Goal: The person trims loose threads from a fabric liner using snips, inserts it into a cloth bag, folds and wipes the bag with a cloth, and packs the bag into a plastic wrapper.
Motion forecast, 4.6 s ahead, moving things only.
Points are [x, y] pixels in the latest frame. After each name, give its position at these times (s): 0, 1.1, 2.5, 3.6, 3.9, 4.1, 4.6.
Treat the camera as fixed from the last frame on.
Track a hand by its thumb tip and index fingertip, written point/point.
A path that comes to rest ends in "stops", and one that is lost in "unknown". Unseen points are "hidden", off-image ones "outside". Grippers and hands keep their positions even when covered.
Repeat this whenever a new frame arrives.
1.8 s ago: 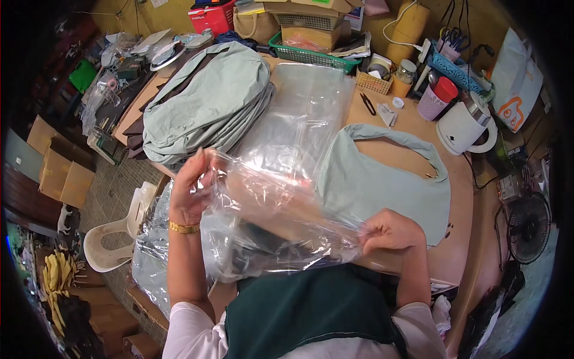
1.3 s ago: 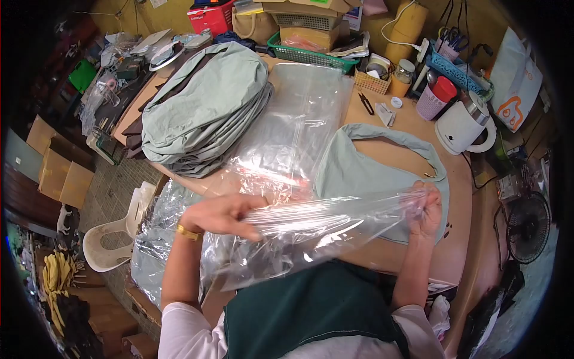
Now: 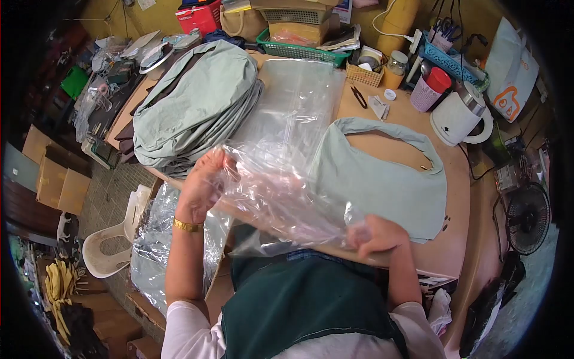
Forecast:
clear plastic wrapper: [283, 206] [312, 218] [336, 119] [388, 158] [297, 140] [285, 148] [288, 137]
pale green cloth bag: [378, 184] [378, 184] [378, 184] [403, 220] [371, 183] [367, 182] [388, 199]
left hand: [218, 150]/[231, 161] [249, 190]/[263, 188] [346, 189]/[343, 170] [367, 251]/[378, 215] [250, 174]/[249, 164] [225, 172]/[215, 177] [220, 151]/[247, 92]
right hand: [353, 248]/[358, 250] [424, 197]/[404, 199] [337, 204]/[342, 179] [420, 204]/[415, 199] [364, 170]/[364, 165] [356, 167]/[355, 161] [403, 189]/[405, 187]

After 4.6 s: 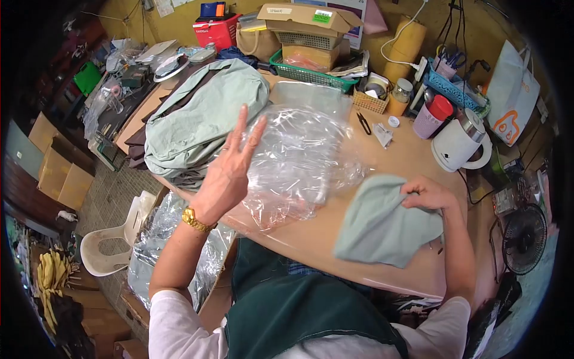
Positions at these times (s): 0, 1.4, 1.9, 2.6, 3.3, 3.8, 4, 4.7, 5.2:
clear plastic wrapper: [296, 162] [332, 196] [326, 205] [346, 213] [400, 216] [393, 235] [386, 236] [381, 216] [392, 229]
pale green cloth bag: [386, 223] [340, 159] [346, 188] [335, 230] [402, 212] [393, 231] [386, 233] [380, 214] [393, 227]
left hand: [232, 169]/[262, 117] [340, 287]/[390, 250] [312, 316]/[368, 278] [445, 206]/[444, 201] [360, 246]/[359, 236] [338, 207]/[340, 208] [341, 235]/[341, 230] [321, 215]/[329, 222] [353, 251]/[342, 249]
right hand: [401, 214]/[402, 211] [360, 134]/[361, 129] [317, 195]/[320, 160] [300, 259]/[284, 212] [348, 201]/[359, 171] [336, 241]/[334, 206] [365, 203]/[379, 180] [358, 182]/[373, 155] [366, 202]/[375, 172]

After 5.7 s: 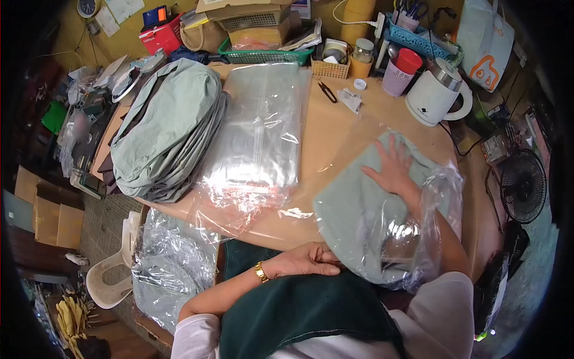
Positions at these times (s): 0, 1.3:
clear plastic wrapper: [381, 206] [373, 187]
pale green cloth bag: [375, 211] [362, 189]
left hand: [336, 266]/[343, 252] [312, 215]/[317, 218]
right hand: [364, 170]/[380, 142] [335, 150]/[346, 121]

